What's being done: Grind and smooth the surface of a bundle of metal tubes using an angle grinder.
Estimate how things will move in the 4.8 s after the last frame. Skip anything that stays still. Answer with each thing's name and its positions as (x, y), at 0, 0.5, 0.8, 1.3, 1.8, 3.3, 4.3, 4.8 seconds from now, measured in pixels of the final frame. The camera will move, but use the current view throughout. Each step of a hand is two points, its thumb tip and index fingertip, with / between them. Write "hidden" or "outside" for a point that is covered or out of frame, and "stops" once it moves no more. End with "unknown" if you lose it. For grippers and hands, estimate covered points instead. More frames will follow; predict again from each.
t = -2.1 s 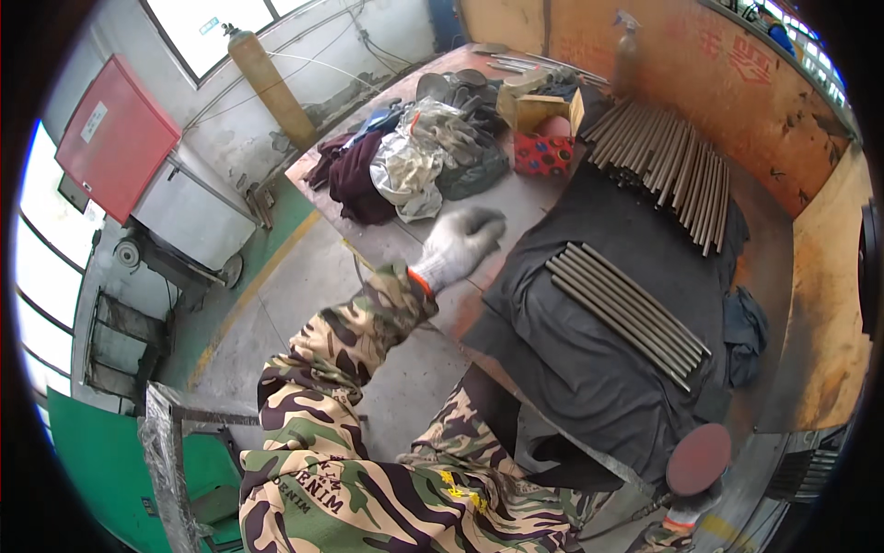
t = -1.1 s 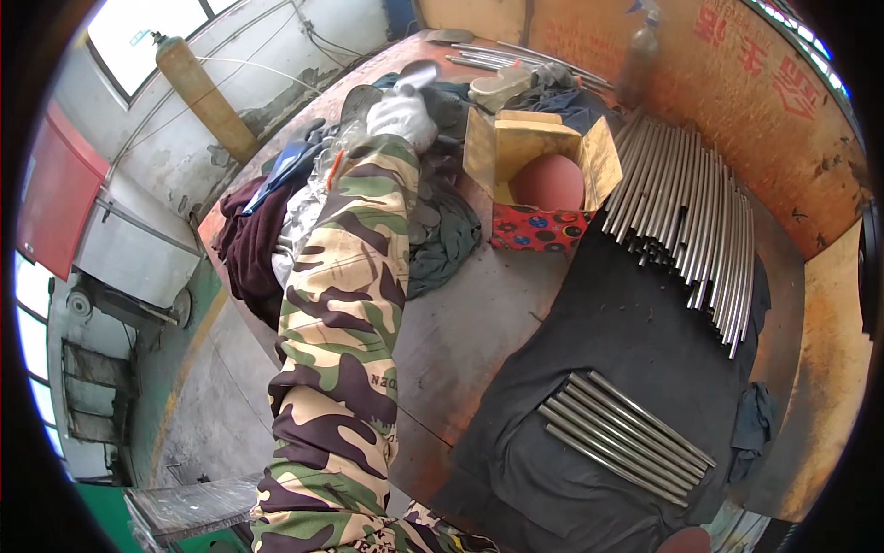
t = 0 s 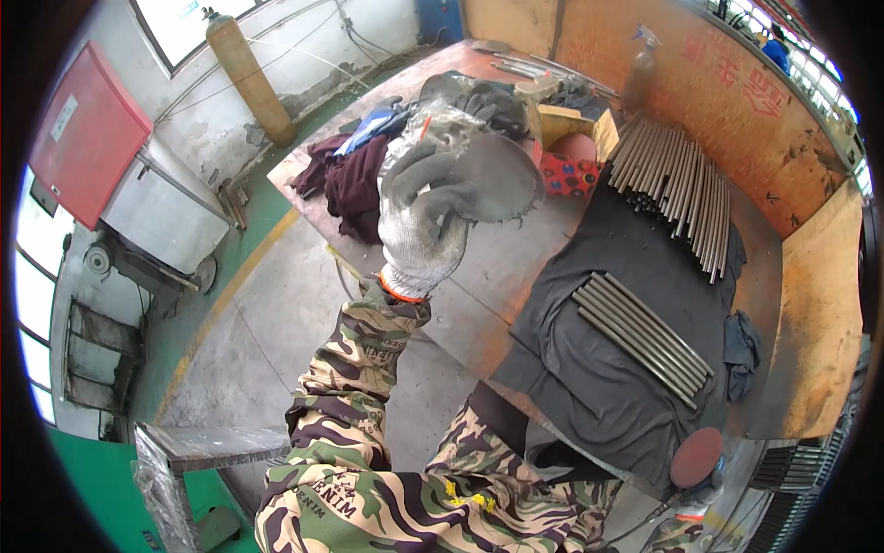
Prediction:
blue pneumatic sander with red pad: hidden hidden hidden (692, 476) (685, 485) (691, 439) (698, 433) (722, 423)
worn gray sanding disc: (495, 178) (489, 210) (494, 209) (439, 91) (465, 87) hidden hidden hidden
small bundle of metal tubes: (642, 336) (642, 336) (642, 336) (642, 336) (642, 336) (642, 336) (642, 336) (642, 302)
left hand: (458, 201)/(465, 192) (452, 228)/(459, 222) (463, 226)/(467, 219) (420, 91)/(418, 83) (464, 130)/(450, 103) (640, 462)/(651, 441) (623, 420)/(638, 399) (637, 330)/(651, 291)

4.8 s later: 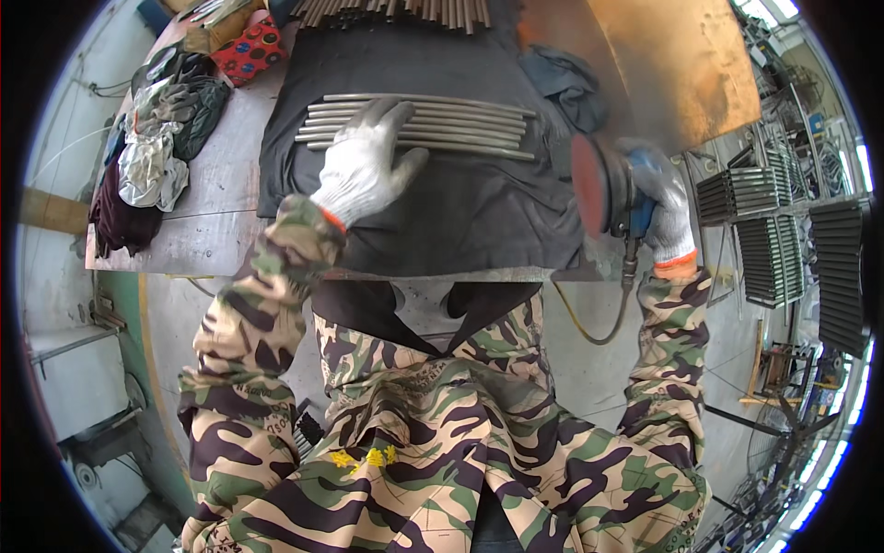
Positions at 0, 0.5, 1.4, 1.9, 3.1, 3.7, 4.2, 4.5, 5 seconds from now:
blue pneumatic sander with red pad: (610, 189) (512, 127) (495, 120) (502, 130) (456, 128) (460, 116) (478, 105) (480, 88) (466, 123)
small bundle of metal tubes: (417, 124) (404, 126) (414, 131) (415, 141) (396, 144) (416, 144) (422, 140) (391, 132) (391, 132)
left hand: (423, 153)/(411, 107) (419, 121)/(401, 84) (421, 123)/(407, 90) (424, 123)/(409, 90) (381, 120)/(363, 88) (391, 116)/(375, 84) (389, 120)/(375, 90) (413, 162)/(409, 150) (514, 190)/(523, 189)
right hand: (641, 172)/(623, 147) (514, 114)/(529, 87) (495, 109)/(510, 84) (504, 109)/(514, 86) (463, 107)/(470, 82) (458, 99)/(468, 74) (476, 83)/(486, 65) (489, 71)/(495, 52) (486, 103)/(481, 99)

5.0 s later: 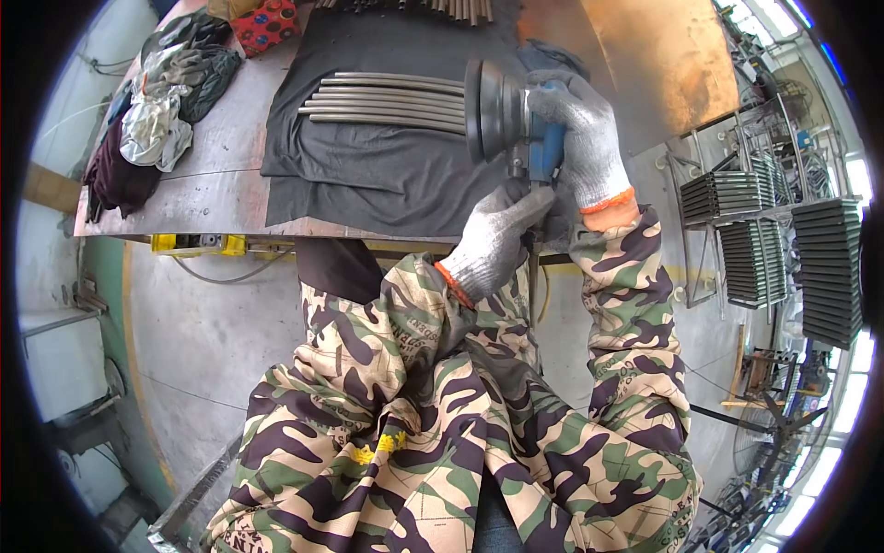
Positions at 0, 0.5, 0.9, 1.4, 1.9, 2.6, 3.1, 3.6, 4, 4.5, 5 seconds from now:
blue pneumatic sander with red pad: (508, 115) (556, 120) (590, 140) (587, 138) (625, 152) (615, 206) (609, 202) (614, 207) (615, 208) (618, 206) (590, 131)
left hand: (543, 195)/(551, 193) (552, 239)/(550, 233) (562, 234)/(565, 257) (569, 246)/(564, 260) (518, 131)/(507, 91) (522, 138)/(515, 95) (523, 107)/(500, 76) (517, 95)/(502, 71) (506, 115)/(492, 72) (459, 112)/(442, 66) (358, 92)/(352, 56)
right hand: (535, 98)/(530, 90) (586, 102)/(571, 90) (634, 138)/(612, 120) (633, 126)/(606, 110) (650, 142)/(643, 127) (647, 209)/(632, 186) (645, 207)/(630, 184) (647, 210)/(632, 185) (649, 209)/(636, 186) (652, 210)/(638, 188) (615, 110)/(596, 91)

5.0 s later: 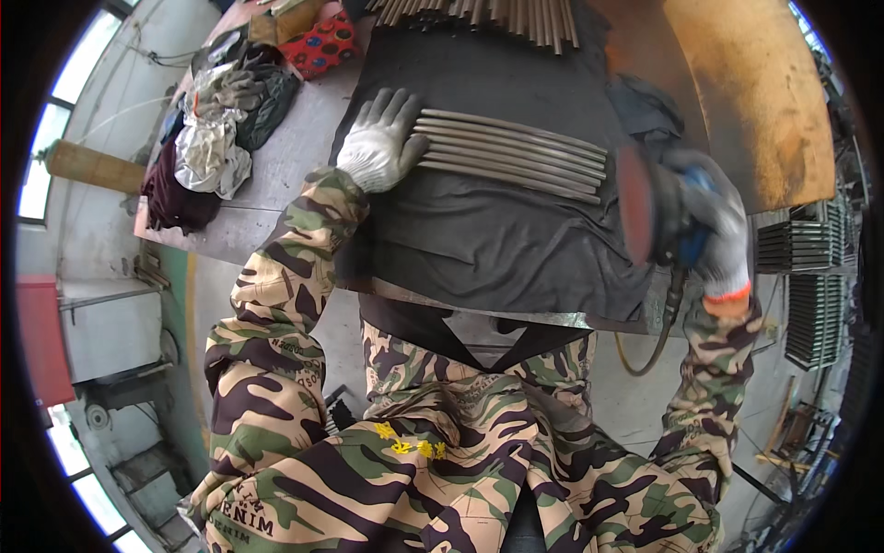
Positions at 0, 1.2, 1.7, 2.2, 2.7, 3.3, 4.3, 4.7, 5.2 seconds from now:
blue pneumatic sander with red pad: (662, 209) (518, 139) (526, 145) (573, 132) (555, 91) (617, 37) (618, 191) (613, 187) (603, 189)
small bundle of metal tubes: (481, 148) (482, 161) (502, 157) (519, 152) (536, 147) (504, 149) (442, 157) (427, 168) (426, 156)
left hand: (419, 138)/(410, 98) (434, 144)/(429, 107) (443, 137)/(436, 96) (494, 121)/(478, 93) (406, 60)/(434, 42) (468, 146)/(438, 120) (451, 148)/(440, 93) (442, 211)/(445, 124) (428, 168)/(413, 108)
right hand: (689, 191)/(670, 162) (513, 130)/(532, 97) (505, 125)/(527, 94) (577, 106)/(580, 76) (576, 74)/(583, 59) (613, 17)/outside (637, 187)/(662, 155) (632, 182)/(651, 145) (616, 180)/(639, 139)

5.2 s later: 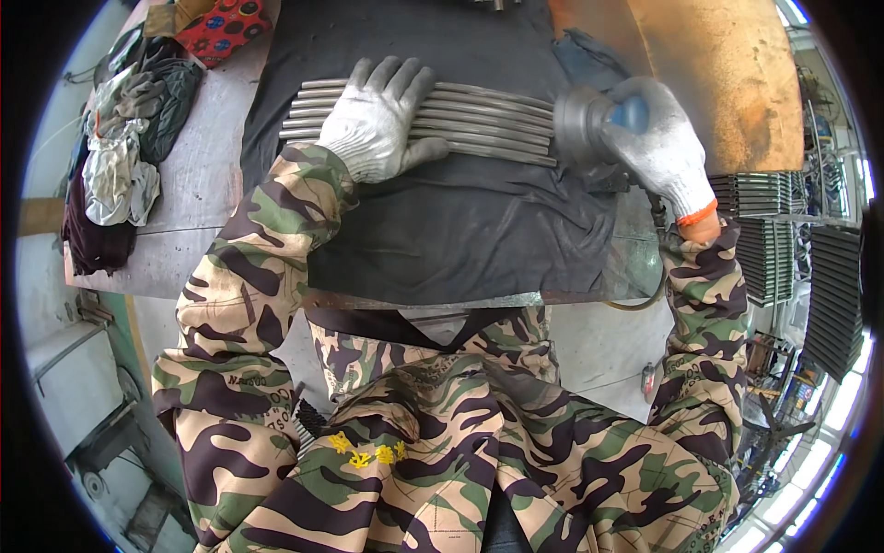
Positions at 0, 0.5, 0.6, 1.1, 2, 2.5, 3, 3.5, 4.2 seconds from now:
blue pneumatic sander with red pad: (594, 127) (541, 119) (547, 125) (541, 111) (514, 101) (493, 97) (458, 94) (441, 94) hidden
small bundle of metal tubes: (424, 119) (422, 98) (430, 101) (411, 99) (407, 99) (409, 107) (397, 119) (389, 132) (393, 128)
left hand: (435, 123)/(421, 69) (439, 81)/(422, 44) (446, 79)/(429, 44) (429, 86)/(412, 45) (375, 74)/(346, 37) (381, 99)/(359, 52) (373, 102)/(342, 55) (359, 110)/(344, 67) (363, 115)/(341, 69)
right hand: (605, 118)/(617, 88) (544, 106)/(558, 79) (549, 106)/(562, 81) (542, 92)/(554, 70) (519, 78)/(528, 53) (494, 72)/(500, 49) (457, 67)/(466, 41) (430, 66)/(451, 39) unknown

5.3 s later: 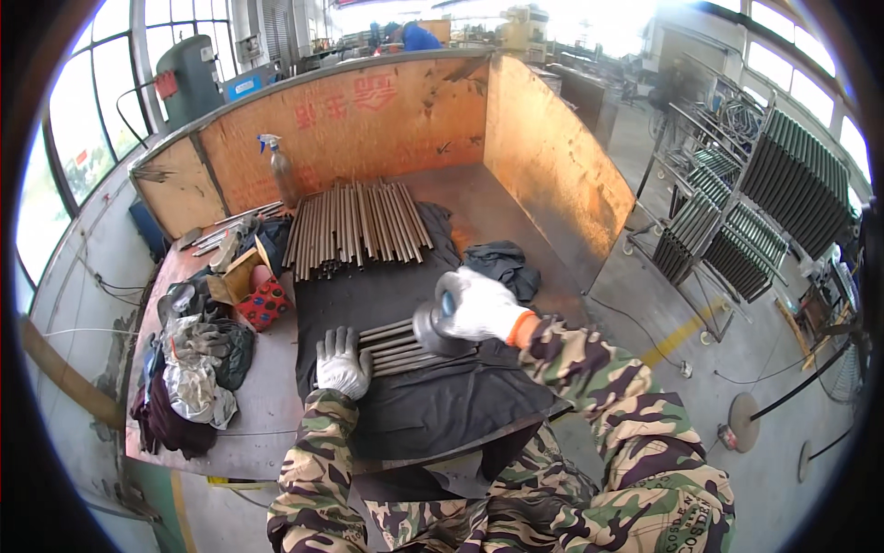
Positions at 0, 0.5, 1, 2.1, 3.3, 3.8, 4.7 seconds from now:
blue pneumatic sander with red pad: (442, 318) (486, 301) (518, 315) (512, 340) (505, 342) (516, 344) (527, 338)
left hand: (366, 358)/(351, 332) (485, 413)/(472, 388) (533, 394)/(527, 380) (547, 399)/(552, 416) (545, 419)/(545, 411) (555, 419)/(552, 425) (561, 413)/(551, 430)
right hand: (442, 313)/(446, 297) (499, 282)/(499, 266) (545, 290)/(526, 285) (546, 314)/(525, 315) (535, 399)/(540, 401) (541, 327)/(532, 311) (550, 318)/(541, 313)

